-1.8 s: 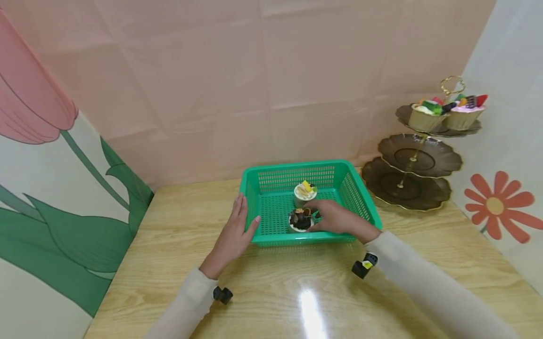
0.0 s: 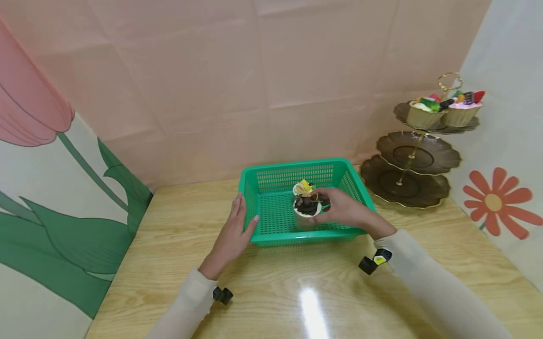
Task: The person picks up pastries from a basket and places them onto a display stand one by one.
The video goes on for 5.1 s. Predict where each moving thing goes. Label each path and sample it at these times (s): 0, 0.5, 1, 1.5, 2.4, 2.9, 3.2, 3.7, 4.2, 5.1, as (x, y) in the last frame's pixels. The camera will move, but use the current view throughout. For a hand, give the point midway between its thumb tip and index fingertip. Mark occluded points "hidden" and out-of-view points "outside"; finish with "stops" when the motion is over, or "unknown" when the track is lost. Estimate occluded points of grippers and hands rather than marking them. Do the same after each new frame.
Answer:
chocolate-topped cup pastry: (306, 210) (322, 203) (338, 194) (354, 187) (379, 174) (393, 167) (398, 162) (406, 154) stops
right hand: (318, 209) (334, 200) (351, 191) (368, 184) (398, 171) (410, 163) (416, 158) (423, 150) (420, 149) (417, 151)

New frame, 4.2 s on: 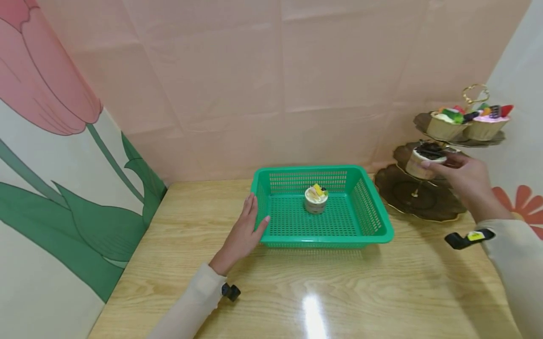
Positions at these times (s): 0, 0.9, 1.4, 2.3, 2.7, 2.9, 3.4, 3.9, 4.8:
right hand: (439, 160) (436, 161) (435, 164) (451, 166) (441, 169) (424, 172) (387, 182) (362, 189) (340, 192)

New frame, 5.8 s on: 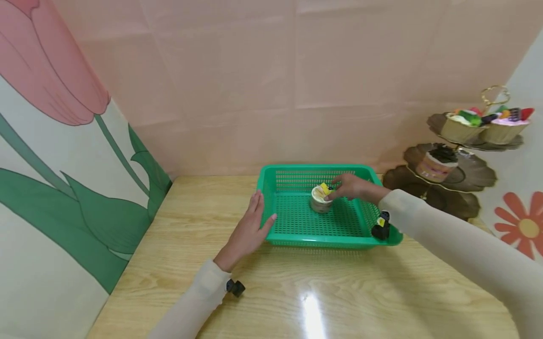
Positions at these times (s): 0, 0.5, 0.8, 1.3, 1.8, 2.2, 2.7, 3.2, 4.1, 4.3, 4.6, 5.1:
cream cup pastry with yellow topping: (322, 199) (321, 199) (322, 198) (321, 197) (320, 185) (323, 178) (336, 177) (363, 181) (420, 196) (436, 197) (458, 195) (483, 184)
right hand: (337, 191) (335, 194) (335, 196) (333, 194) (331, 182) (335, 176) (350, 174) (377, 178) (437, 196) (451, 198) (474, 196) (494, 188)

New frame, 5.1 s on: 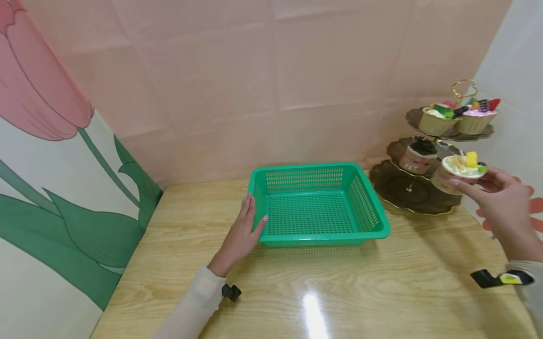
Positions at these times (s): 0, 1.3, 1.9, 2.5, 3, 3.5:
cream cup pastry with yellow topping: (458, 173) (458, 160) (454, 160) (452, 159) stops
right hand: (470, 177) (469, 163) (472, 160) stops

